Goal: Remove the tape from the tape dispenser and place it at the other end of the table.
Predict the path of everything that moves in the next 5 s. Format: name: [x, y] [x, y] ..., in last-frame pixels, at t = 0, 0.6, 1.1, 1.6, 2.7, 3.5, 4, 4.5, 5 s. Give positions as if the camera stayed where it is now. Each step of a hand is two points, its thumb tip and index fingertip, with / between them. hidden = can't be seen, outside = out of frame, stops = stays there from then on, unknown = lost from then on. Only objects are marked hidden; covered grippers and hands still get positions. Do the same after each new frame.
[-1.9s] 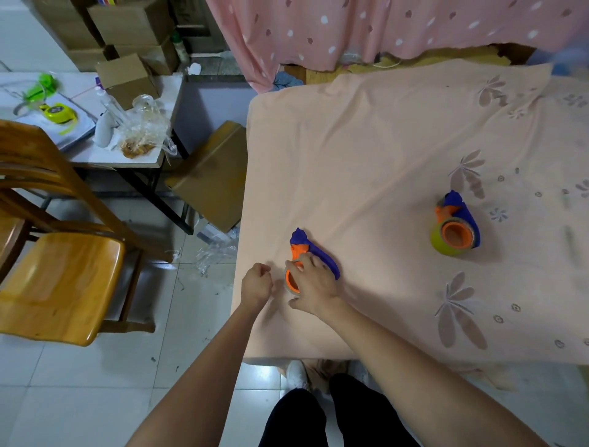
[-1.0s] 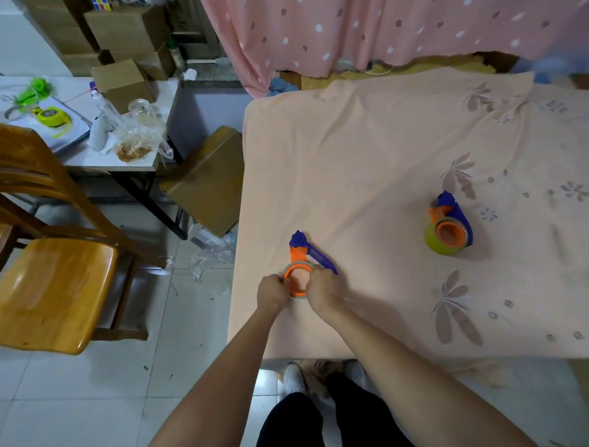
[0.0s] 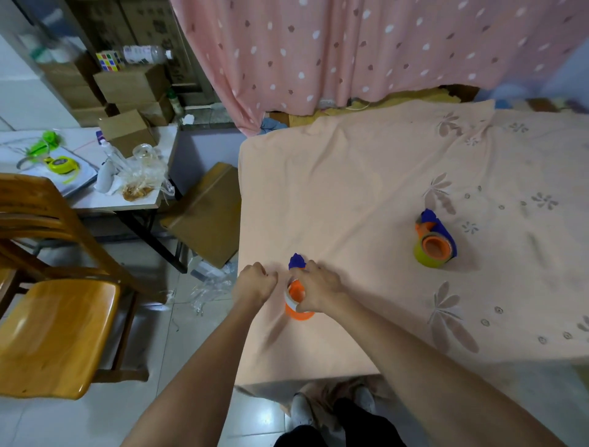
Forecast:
white tape roll: [299, 294] [414, 216] outside outside outside outside outside outside outside
left hand: [271, 272]/[264, 279] [358, 204]/[351, 191] outside/[578, 189] outside outside outside outside outside outside
right hand: [297, 304]/[294, 273] [401, 225]/[411, 190] outside outside outside outside outside outside outside

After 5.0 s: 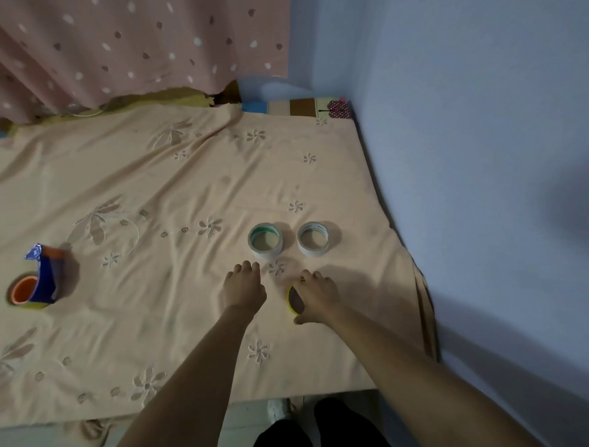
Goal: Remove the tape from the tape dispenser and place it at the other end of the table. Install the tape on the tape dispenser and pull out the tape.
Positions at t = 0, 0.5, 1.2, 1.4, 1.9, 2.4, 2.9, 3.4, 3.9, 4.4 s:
yellow tape roll: [300, 300] [299, 250] [89, 258] outside outside outside outside outside outside outside
left hand: [253, 286]/[253, 277] [231, 251]/[228, 237] outside outside outside outside outside outside outside outside
right hand: [295, 322]/[296, 284] [291, 266]/[289, 231] [60, 290]/[54, 239] outside outside outside outside outside outside outside

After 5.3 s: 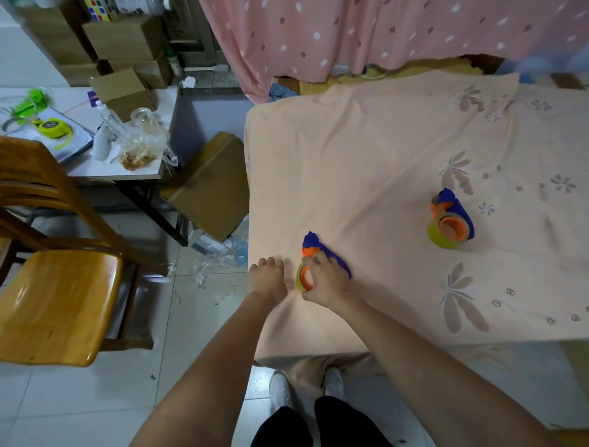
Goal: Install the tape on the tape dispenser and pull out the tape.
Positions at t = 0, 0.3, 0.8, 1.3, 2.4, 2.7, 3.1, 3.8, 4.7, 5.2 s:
blue and orange tape dispenser: [316, 258] [316, 258] [316, 258] [314, 264] [325, 222] [329, 221] [336, 227] [333, 228] [341, 226] [342, 230]
yellow tape roll: [311, 277] [311, 280] [315, 281] [314, 280] [325, 248] [329, 251] [333, 256] [332, 259] [338, 263] [339, 265]
left hand: [277, 280]/[276, 265] [286, 283]/[284, 268] [299, 280]/[293, 281] [303, 285]/[296, 283] [335, 241]/[344, 241] [339, 239]/[347, 244] [336, 228]/[352, 246] [335, 242]/[351, 253] [341, 242]/[354, 258] [343, 248]/[359, 259]
right hand: [305, 294]/[304, 259] [305, 298]/[305, 266] [330, 263]/[341, 247] [323, 278]/[338, 264] [332, 254]/[329, 247] [343, 233]/[338, 247] [337, 248]/[334, 241] [333, 254]/[328, 241] [336, 234]/[330, 233] [341, 249]/[333, 237]

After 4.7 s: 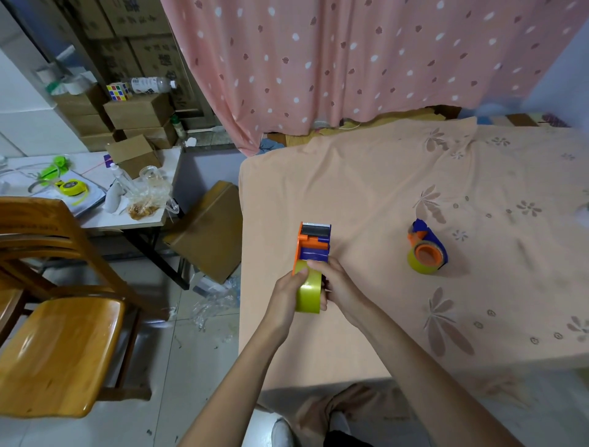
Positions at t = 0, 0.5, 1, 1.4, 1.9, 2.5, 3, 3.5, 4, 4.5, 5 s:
blue and orange tape dispenser: [313, 256] [314, 260] [318, 252] [324, 258] [331, 256] [337, 255] [332, 254] [328, 250] [327, 249] [329, 273] [312, 280]
yellow tape roll: [308, 288] [309, 289] [313, 285] [319, 292] [328, 290] [332, 288] [328, 286] [321, 281] [320, 279] [316, 306] [301, 317]
left hand: [308, 269]/[322, 282] [309, 273]/[325, 283] [304, 260]/[326, 278] [306, 257]/[332, 287] [320, 266]/[335, 287] [327, 264]/[340, 277] [321, 262]/[334, 284] [317, 257]/[332, 280] [312, 261]/[328, 277] [305, 278]/[327, 313] [279, 287]/[300, 325]
right hand: [305, 262]/[303, 262] [310, 274]/[306, 265] [310, 283]/[314, 257] [318, 267]/[316, 269] [342, 247]/[343, 249] [355, 247]/[355, 248] [346, 235]/[347, 239] [330, 225]/[332, 225] [332, 213]/[336, 214] [363, 178]/[367, 179] [370, 187]/[377, 186]

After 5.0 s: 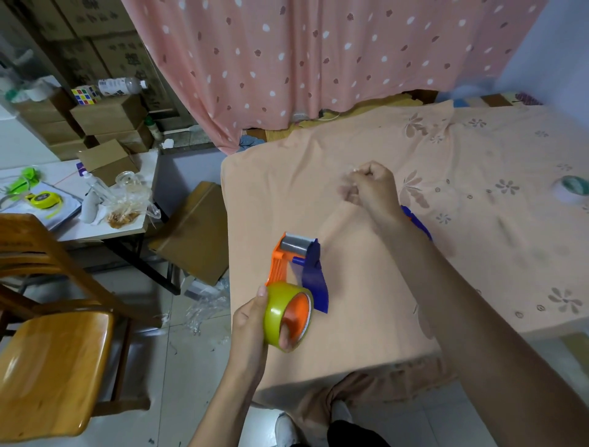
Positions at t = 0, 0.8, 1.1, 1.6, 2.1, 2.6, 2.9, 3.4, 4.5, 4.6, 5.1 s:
blue and orange tape dispenser: [296, 277] [286, 247] [287, 250] [304, 274] [297, 278] [296, 286] [295, 287] [286, 280] [267, 238] [266, 236] [271, 241]
yellow tape roll: [287, 315] [284, 282] [282, 285] [287, 309] [280, 313] [278, 319] [277, 319] [270, 315] [268, 269] [267, 268] [270, 272]
left hand: [263, 286]/[288, 323] [252, 257]/[277, 270] [252, 259]/[274, 272] [275, 278]/[286, 319] [267, 282]/[277, 330] [263, 282]/[285, 314] [263, 281]/[282, 317] [249, 279]/[273, 317] [232, 249]/[254, 268] [231, 247]/[252, 268] [232, 249]/[258, 275]
right hand: [349, 178]/[356, 176] [321, 259]/[314, 261] [323, 252]/[319, 253] [314, 214]/[298, 247] [336, 218]/[334, 212] [352, 199]/[362, 182] [352, 193]/[362, 175] [359, 196]/[364, 177] [301, 255]/[294, 266] [304, 255]/[295, 270] [288, 272]/[292, 271]

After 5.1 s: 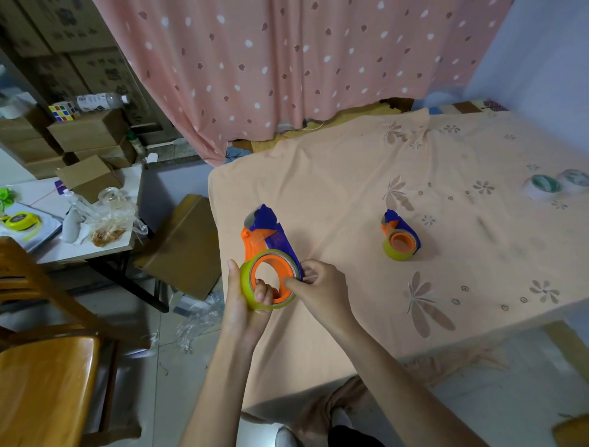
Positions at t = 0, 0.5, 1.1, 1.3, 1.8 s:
blue and orange tape dispenser: [269, 250] [322, 251] [367, 236] [359, 234] [352, 239]
yellow tape roll: [270, 280] [324, 273] [368, 251] [361, 248] [354, 252]
left hand: [230, 260]/[258, 284] [310, 257]/[301, 273] [366, 262]/[361, 260] [359, 261]/[359, 258] [352, 262]/[344, 266]
right hand: [287, 279]/[291, 278] [341, 270]/[352, 279] [379, 252]/[387, 257] [371, 247]/[375, 250] [362, 249]/[367, 253]

